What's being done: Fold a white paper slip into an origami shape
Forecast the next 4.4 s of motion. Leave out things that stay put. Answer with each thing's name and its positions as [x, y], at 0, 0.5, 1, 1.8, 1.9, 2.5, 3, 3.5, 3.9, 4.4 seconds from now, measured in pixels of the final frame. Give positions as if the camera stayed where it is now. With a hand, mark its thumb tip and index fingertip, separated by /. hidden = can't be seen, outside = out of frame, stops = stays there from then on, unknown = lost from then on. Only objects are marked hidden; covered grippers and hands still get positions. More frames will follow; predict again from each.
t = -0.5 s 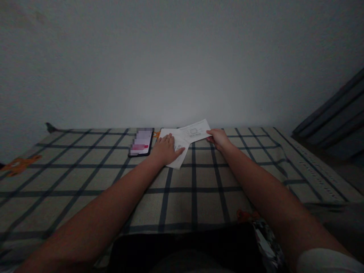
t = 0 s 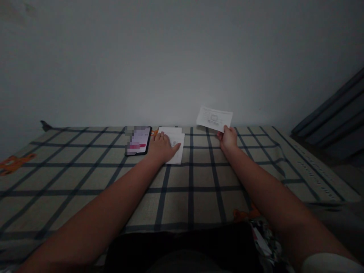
white printed paper slip: [214, 119] [198, 124] [180, 130] [180, 144] [182, 146] [185, 140] [183, 145] [182, 135] [182, 133] [178, 135]
left hand: [179, 144]/[165, 135] [182, 144]/[177, 140] [188, 141]/[187, 133] [187, 147]/[187, 140] [186, 145]/[187, 140] [184, 140]/[183, 134] [170, 126]/[188, 138] [184, 139]/[183, 130] [186, 140]/[179, 130] [182, 139]/[181, 134]
right hand: [224, 125]/[224, 126] [212, 124]/[212, 125] [189, 148]/[188, 147] [182, 139]/[189, 140] [187, 138]/[187, 135] [191, 134]/[192, 139] [193, 134]/[193, 137] [203, 122]/[195, 129] [187, 138]/[189, 141] [190, 134]/[192, 143]

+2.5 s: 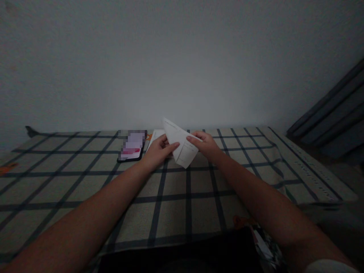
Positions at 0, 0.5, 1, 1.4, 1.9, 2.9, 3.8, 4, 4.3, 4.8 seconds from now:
white printed paper slip: [181, 144] [179, 149] [178, 138] [178, 136] [173, 138] stops
left hand: [180, 144]/[179, 138] [165, 130]/[185, 141] [180, 143]/[178, 133] [182, 144]/[175, 133] [178, 143]/[176, 137] [179, 143]/[178, 137] [178, 141]/[174, 131] stops
right hand: [187, 138]/[188, 143] [189, 137]/[189, 140] [200, 124]/[191, 131] [183, 142]/[185, 144] [186, 138]/[189, 147] [186, 140]/[187, 142] stops

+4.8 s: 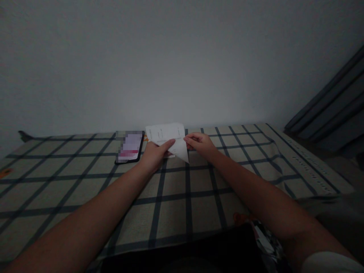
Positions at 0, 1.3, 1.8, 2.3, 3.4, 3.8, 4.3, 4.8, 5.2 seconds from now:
left hand: [176, 141]/[171, 132] [171, 136]/[170, 138] [161, 130]/[164, 138] [176, 142]/[175, 145] [176, 142]/[175, 142] [178, 145]/[176, 144] [177, 142]/[177, 141] stops

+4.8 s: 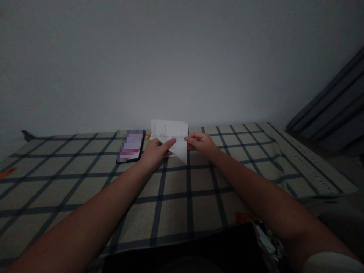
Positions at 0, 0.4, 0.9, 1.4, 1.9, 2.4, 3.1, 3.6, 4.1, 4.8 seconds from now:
left hand: [177, 140]/[176, 138] [176, 140]/[176, 139] [176, 140]/[176, 139] [175, 140]/[175, 139] [176, 141]/[175, 139] [177, 141]/[175, 140] [173, 136]/[172, 142] [170, 135]/[170, 138] [164, 132]/[165, 134] [161, 131]/[162, 133]

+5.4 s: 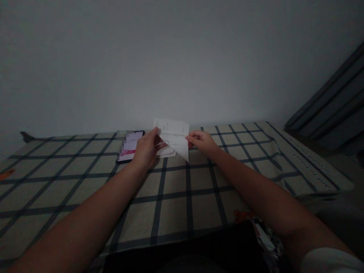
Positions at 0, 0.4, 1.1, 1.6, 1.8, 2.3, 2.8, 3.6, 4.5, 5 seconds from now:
white printed paper slip: [175, 135] [174, 135] [167, 130] [168, 130] [167, 129] [168, 129] [170, 126] [173, 124] [179, 124] [180, 121]
left hand: [160, 130]/[162, 133] [180, 145]/[179, 148] [174, 139]/[171, 146] [178, 143]/[177, 146] [180, 144]/[178, 148] [179, 144]/[176, 147] [182, 147]/[176, 152] [183, 149]/[180, 152] [181, 148]/[177, 154] [183, 148]/[180, 154]
right hand: [184, 138]/[187, 142] [184, 137]/[187, 141] [182, 142]/[182, 144] [182, 141]/[184, 143] [182, 141]/[183, 143] [181, 146]/[182, 146] [181, 143]/[184, 144] [181, 143]/[184, 144] [180, 145]/[181, 148] [181, 142]/[184, 147]

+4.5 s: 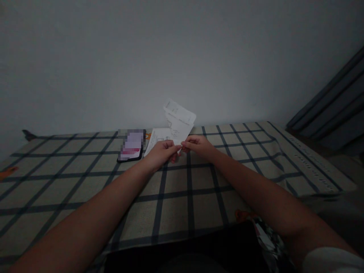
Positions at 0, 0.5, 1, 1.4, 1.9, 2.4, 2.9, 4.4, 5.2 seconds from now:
white printed paper slip: [180, 123] [181, 120] [183, 121] [183, 121] [181, 122] [178, 127] [171, 132] [174, 136] [178, 137]
left hand: [182, 147]/[178, 153] [184, 147]/[181, 153] [184, 147]/[183, 154] [185, 149]/[183, 155] [185, 149]/[182, 157] [185, 151]/[182, 158] [177, 140]/[176, 147] [174, 135]/[172, 143] [168, 132]/[167, 138]
right hand: [181, 144]/[182, 147] [182, 141]/[185, 146] [183, 140]/[186, 145] [183, 140]/[186, 145] [183, 141]/[186, 147] [182, 144]/[186, 149] [180, 153]/[184, 156] [184, 139]/[187, 144] [186, 138]/[190, 142]

